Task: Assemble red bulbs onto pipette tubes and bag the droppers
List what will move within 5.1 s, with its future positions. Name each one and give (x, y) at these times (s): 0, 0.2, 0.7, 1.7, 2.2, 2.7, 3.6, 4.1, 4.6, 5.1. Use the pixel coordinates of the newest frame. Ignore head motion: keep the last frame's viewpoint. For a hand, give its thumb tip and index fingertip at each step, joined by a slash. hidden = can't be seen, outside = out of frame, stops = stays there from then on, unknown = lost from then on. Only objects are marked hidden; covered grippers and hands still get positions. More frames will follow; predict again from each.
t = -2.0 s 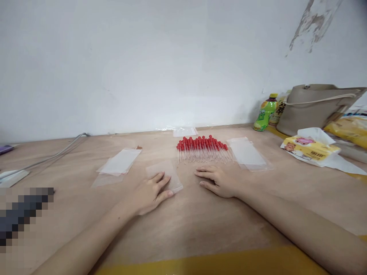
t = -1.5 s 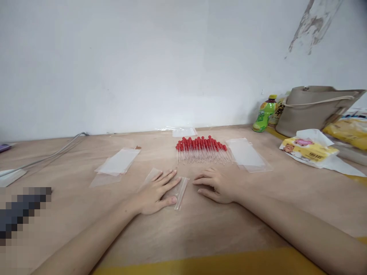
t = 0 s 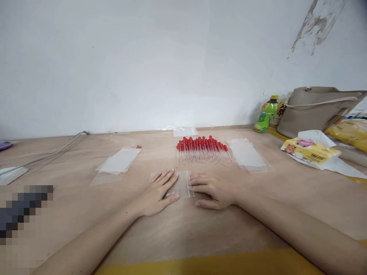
clear zip bag: (174, 184) (176, 184) (179, 186) (181, 184) (182, 184) (183, 184) stops
red-bulb dropper: hidden hidden hidden (192, 140) (208, 160) (211, 167) (184, 185) stops
red-bulb dropper: hidden hidden hidden hidden hidden hidden hidden hidden (186, 141) (197, 142)
right hand: (199, 207)/(187, 193) (198, 212)/(186, 192) (202, 207)/(189, 190) (191, 136)/(192, 139) (215, 143)/(217, 146) (220, 154)/(222, 157) (196, 183)/(197, 183) (200, 151)/(199, 153) (183, 138)/(185, 139) (201, 129)/(200, 131)

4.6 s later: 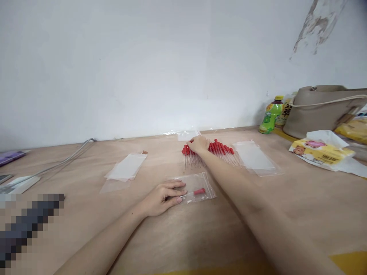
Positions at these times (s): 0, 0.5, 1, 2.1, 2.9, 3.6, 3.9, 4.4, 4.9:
red-bulb dropper: (192, 145) (203, 146) (216, 170) (195, 187) (193, 192) stops
red-bulb dropper: hidden hidden hidden hidden hidden (205, 143) (208, 146) (220, 169) (201, 183)
left hand: (181, 200)/(189, 192) (180, 197)/(191, 191) (182, 199)/(190, 188) stops
right hand: (188, 142)/(190, 143) (207, 133)/(205, 135) (224, 160)/(225, 164) (205, 183)/(205, 185) (212, 186)/(208, 187) (203, 142)/(203, 143) (209, 137)/(208, 138) (226, 158)/(229, 159) (212, 181)/(210, 181)

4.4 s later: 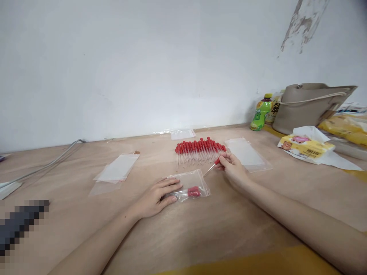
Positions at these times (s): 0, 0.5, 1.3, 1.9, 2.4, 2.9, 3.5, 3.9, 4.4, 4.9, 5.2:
red-bulb dropper: (212, 167) (194, 182) (187, 183) (186, 188) (186, 188) (186, 188) hidden hidden hidden hidden hidden
red-bulb dropper: hidden hidden hidden hidden (196, 143) (214, 165) (200, 181) (188, 184) stops
red-bulb dropper: hidden hidden hidden hidden hidden hidden hidden hidden hidden (197, 142) (215, 157)
right hand: (218, 156)/(221, 157) (204, 180)/(203, 179) (199, 178)/(200, 183) (199, 148)/(199, 148) (195, 140)/(195, 141) (220, 151)/(223, 155) (207, 180)/(206, 178) (199, 179)/(198, 181) (197, 149)/(196, 149) (195, 139)/(196, 139) (216, 139)/(217, 138)

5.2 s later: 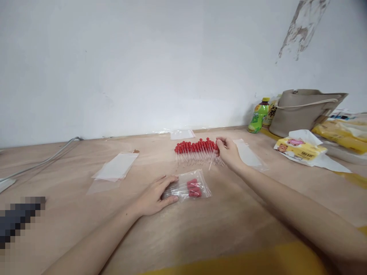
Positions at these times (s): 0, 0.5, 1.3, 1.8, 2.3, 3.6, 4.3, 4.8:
clear zip bag: (188, 186) (188, 185) (187, 185) (187, 185) (187, 185) (154, 173) (153, 158) (153, 160)
clear zip bag: hidden hidden hidden hidden (243, 154) (242, 151) (233, 137) (186, 187)
red-bulb dropper: (214, 157) (209, 167) (195, 178) (189, 180) (187, 179) hidden hidden hidden
left hand: (176, 198)/(180, 180) (176, 197)/(180, 179) (177, 197)/(181, 179) (176, 198)/(181, 179) (177, 197)/(181, 179) (157, 180)/(164, 175) (156, 167)/(160, 157) (179, 179)/(175, 165)
right hand: (216, 140)/(216, 139) (216, 158)/(219, 159) (201, 176)/(199, 176) (198, 181)/(195, 178) (194, 173)/(193, 175) (228, 153)/(231, 151) (233, 144)/(232, 145) (189, 192)/(194, 196)

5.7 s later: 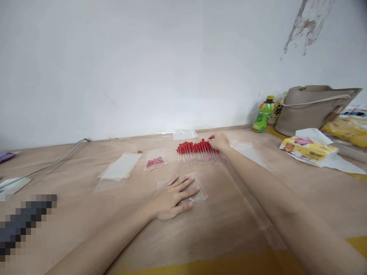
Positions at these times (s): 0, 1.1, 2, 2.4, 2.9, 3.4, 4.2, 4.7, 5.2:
clear zip bag: (185, 189) (190, 186) (190, 187) (189, 187) (191, 185) stops
red-bulb dropper: (211, 141) (201, 183) (197, 189) (196, 189) (195, 193) stops
red-bulb dropper: hidden hidden hidden hidden hidden (213, 149) (215, 147) (203, 177) (194, 187)
left hand: (191, 206)/(200, 188) (188, 198)/(191, 175) (182, 200)/(189, 186) (183, 200)/(190, 186) (183, 200)/(190, 185) (183, 200)/(192, 189) (183, 200)/(191, 188) (183, 200)/(190, 181) (184, 200)/(190, 181)
right hand: (209, 140)/(209, 140) (209, 182)/(210, 178) (206, 185)/(210, 188) (204, 187)/(206, 188) (205, 180)/(208, 181) (210, 149)/(210, 150) (216, 134)/(216, 137) (213, 171)/(215, 172) (206, 183)/(207, 185)

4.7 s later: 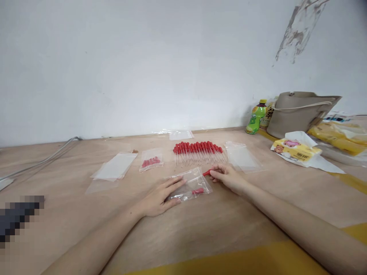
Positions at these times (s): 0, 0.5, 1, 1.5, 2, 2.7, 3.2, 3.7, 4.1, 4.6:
red-bulb dropper: (200, 177) (190, 187) stops
red-bulb dropper: hidden hidden (214, 147) (212, 147) (207, 169) (190, 184) stops
red-bulb dropper: hidden hidden hidden hidden hidden hidden (217, 148) (218, 147) (213, 164) (195, 178)
right hand: (209, 171)/(211, 172) (202, 183)/(203, 185) (211, 144)/(210, 142) (211, 137)/(210, 138) (213, 161)/(216, 164) (201, 175)/(199, 179) (211, 144)/(212, 145) (216, 138)/(215, 140) (217, 155)/(220, 154) (202, 176)/(205, 174)

